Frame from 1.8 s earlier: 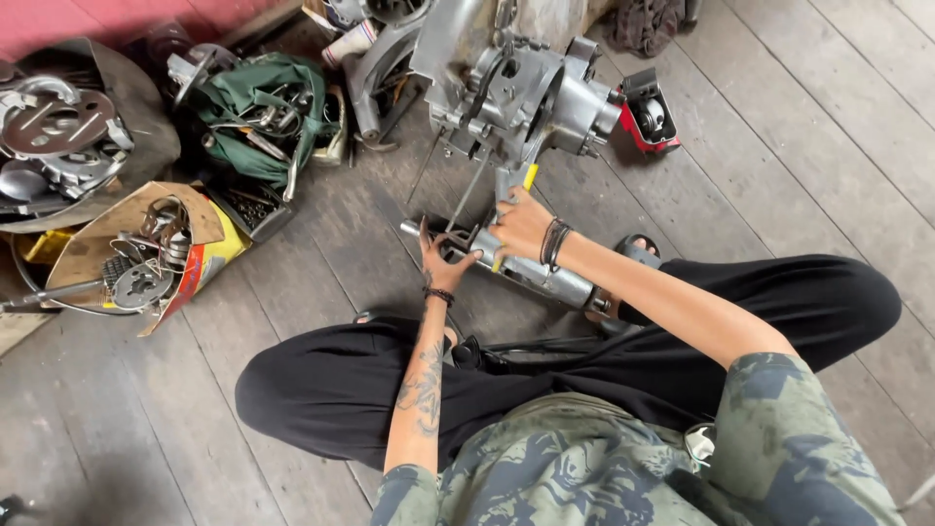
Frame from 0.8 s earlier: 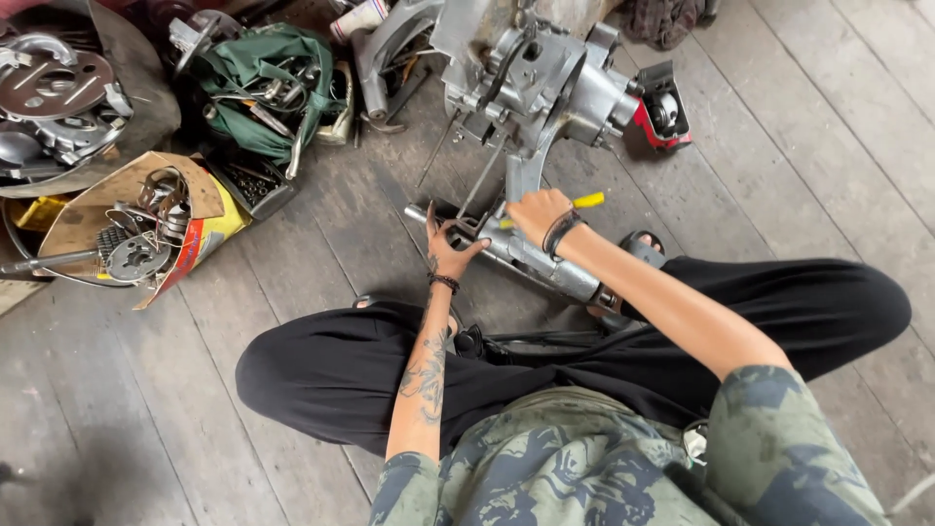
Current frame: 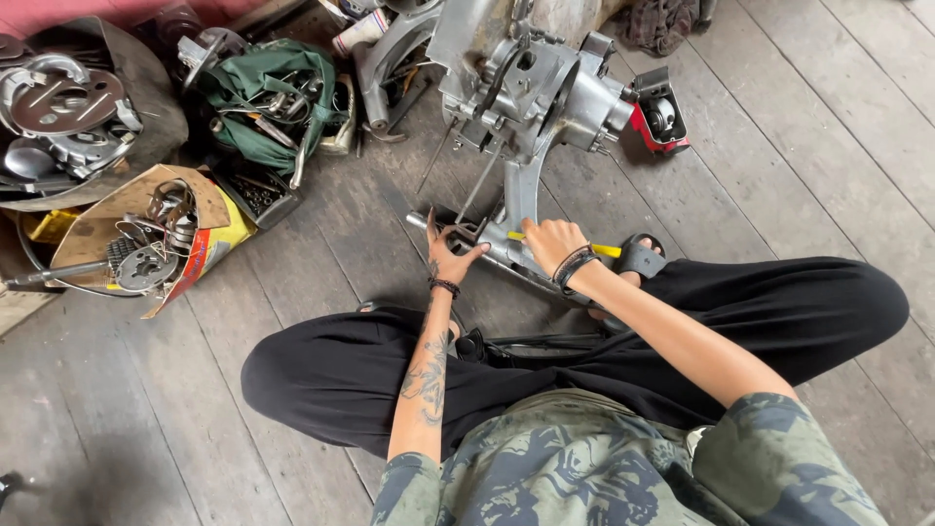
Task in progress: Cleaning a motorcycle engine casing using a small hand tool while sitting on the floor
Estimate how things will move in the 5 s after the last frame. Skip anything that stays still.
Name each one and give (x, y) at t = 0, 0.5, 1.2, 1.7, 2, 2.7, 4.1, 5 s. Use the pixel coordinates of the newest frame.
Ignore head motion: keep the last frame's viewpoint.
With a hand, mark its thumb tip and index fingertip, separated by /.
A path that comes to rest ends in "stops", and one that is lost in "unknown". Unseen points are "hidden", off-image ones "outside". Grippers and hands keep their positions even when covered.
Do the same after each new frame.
yellow-handled small brush: (564, 244) (538, 244) (553, 260) (634, 250) (626, 250) (633, 252) (607, 220) (611, 249)
left hand: (490, 241)/(468, 232) (491, 240)/(469, 228) (488, 243)/(466, 231) (488, 250)/(450, 220) (498, 243)/(469, 214) (523, 260)/(491, 215) stops
right hand: (528, 236)/(532, 228) (521, 230)/(515, 226) (538, 253)/(531, 241) (604, 259)/(607, 251) (579, 278)/(595, 267) (593, 287)/(615, 266) (575, 258)/(590, 231) (569, 269)/(593, 260)

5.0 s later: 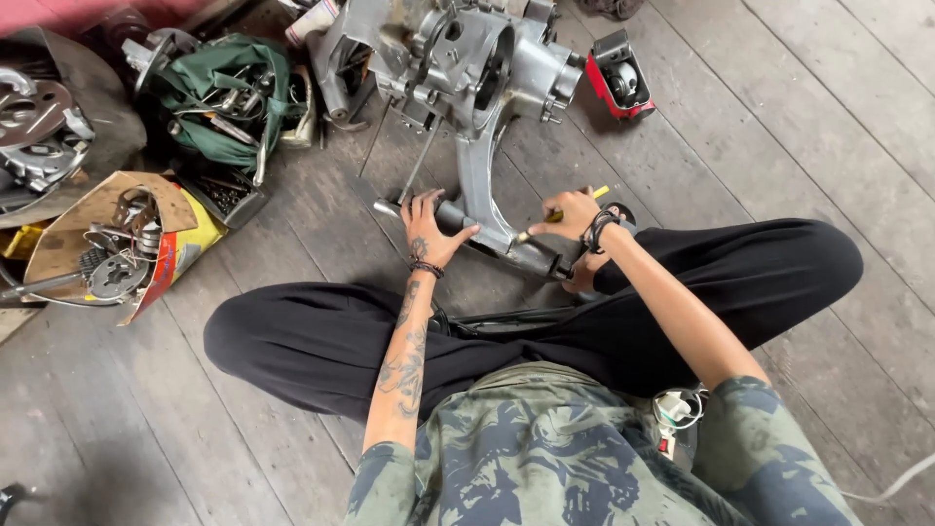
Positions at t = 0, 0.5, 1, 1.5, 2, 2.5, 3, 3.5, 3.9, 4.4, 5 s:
yellow-handled small brush: (565, 213) (577, 229) (580, 231) (578, 231) (572, 227) (558, 211) (559, 221) (544, 213) (547, 214) (544, 220) (515, 186)
left hand: (480, 232)/(444, 192) (482, 232)/(445, 193) (479, 229)/(442, 189) (478, 231)/(442, 191) (478, 234)/(443, 192) (476, 231)/(440, 191) (474, 230)/(439, 189) (476, 228)/(439, 189) (475, 229)/(440, 190) (476, 230)/(441, 190) (447, 206)/(441, 187)
right hand: (525, 237)/(550, 227) (546, 238)/(563, 235) (553, 239)/(568, 239) (552, 241)/(573, 241) (542, 239)/(563, 241) (528, 230)/(548, 230) (522, 225)/(548, 231) (508, 215)/(535, 222) (510, 209)/(532, 215) (507, 207)/(529, 218) (502, 187)/(507, 177)

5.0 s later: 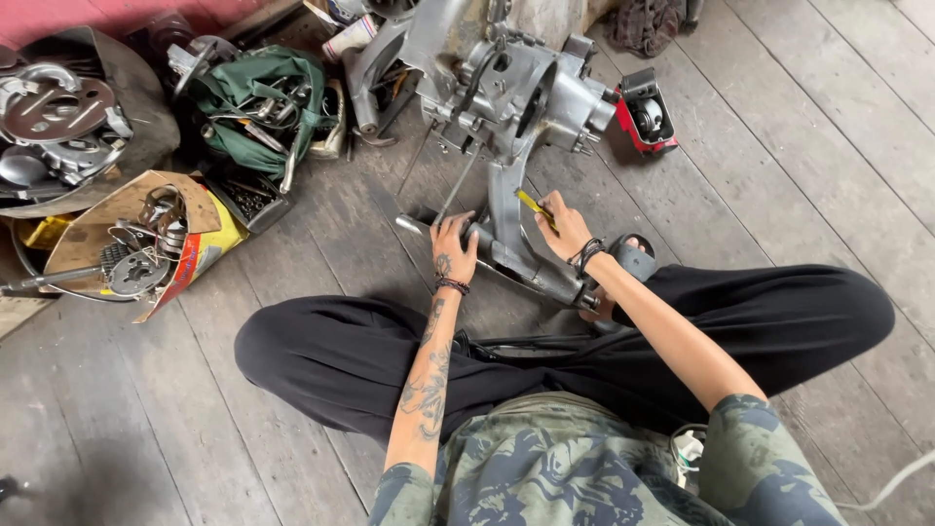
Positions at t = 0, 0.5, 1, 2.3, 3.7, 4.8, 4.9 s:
yellow-handled small brush: (549, 218) (563, 195) (557, 198) (515, 174) (539, 183) (542, 199) (550, 201)
left hand: (480, 232)/(475, 213) (474, 234)/(475, 218) (478, 230)/(476, 215) (515, 192)/(509, 183) (461, 184)/(470, 169) (473, 179)/(476, 163) (471, 179)/(475, 163)
right hand: (537, 217)/(542, 208) (534, 200)/(538, 196) (531, 199)/(536, 195) (523, 201)/(519, 197) (540, 169)/(541, 165) (536, 192)/(535, 185) (543, 184)/(541, 176)

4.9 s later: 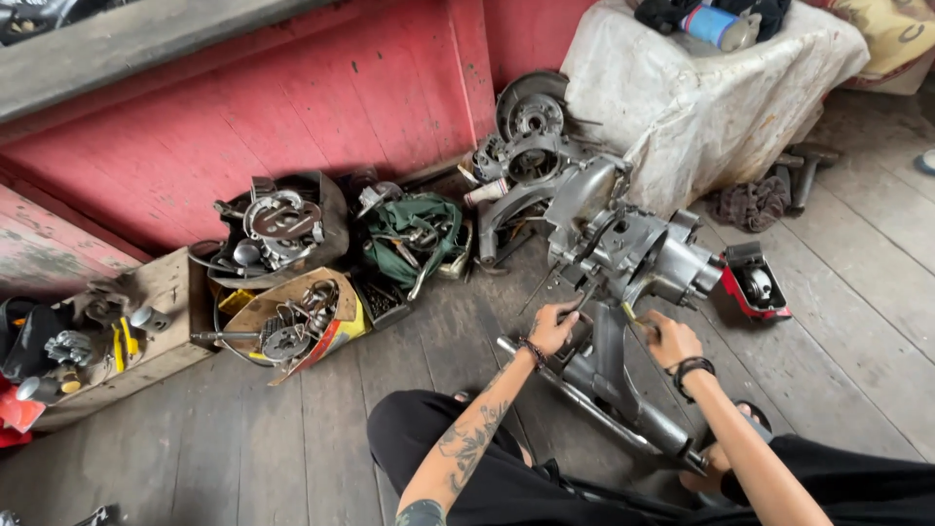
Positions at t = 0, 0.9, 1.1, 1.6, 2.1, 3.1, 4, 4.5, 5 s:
yellow-handled small brush: (652, 342) (687, 277) (680, 283) (686, 270) (694, 269) (690, 261) (668, 278) (666, 279) (663, 301)
right hand: (646, 325)/(643, 317) (661, 294)/(662, 288) (655, 294)/(656, 290) (660, 281)/(664, 278) (660, 273)/(662, 268) (656, 276)/(662, 273) (644, 289)/(651, 286) (639, 292)/(645, 291) (631, 312)/(637, 310)

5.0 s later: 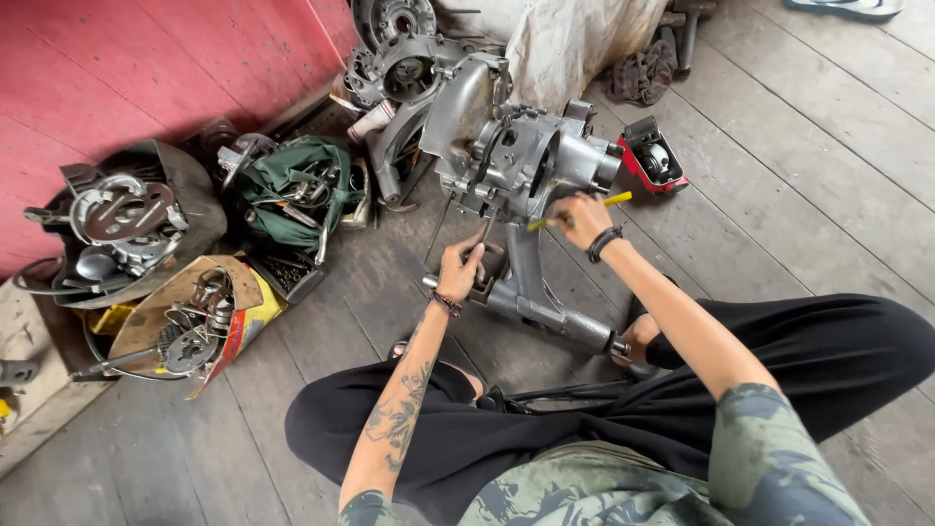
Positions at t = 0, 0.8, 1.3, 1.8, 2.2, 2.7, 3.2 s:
yellow-handled small brush: (579, 210) (631, 263) (589, 292) (503, 278) (510, 282) (520, 277) (502, 270)
left hand: (480, 243)/(486, 226) (453, 258)/(475, 267) (593, 273)/(579, 262) (509, 266)/(505, 241) (517, 266)/(511, 239) (532, 274)/(531, 241) (519, 264)/(531, 250)
right hand: (551, 228)/(556, 224) (616, 261)/(607, 242) (603, 299)/(594, 281) (626, 287)/(623, 266) (616, 292)/(613, 273) (582, 361)/(584, 316) (588, 359)/(591, 319)

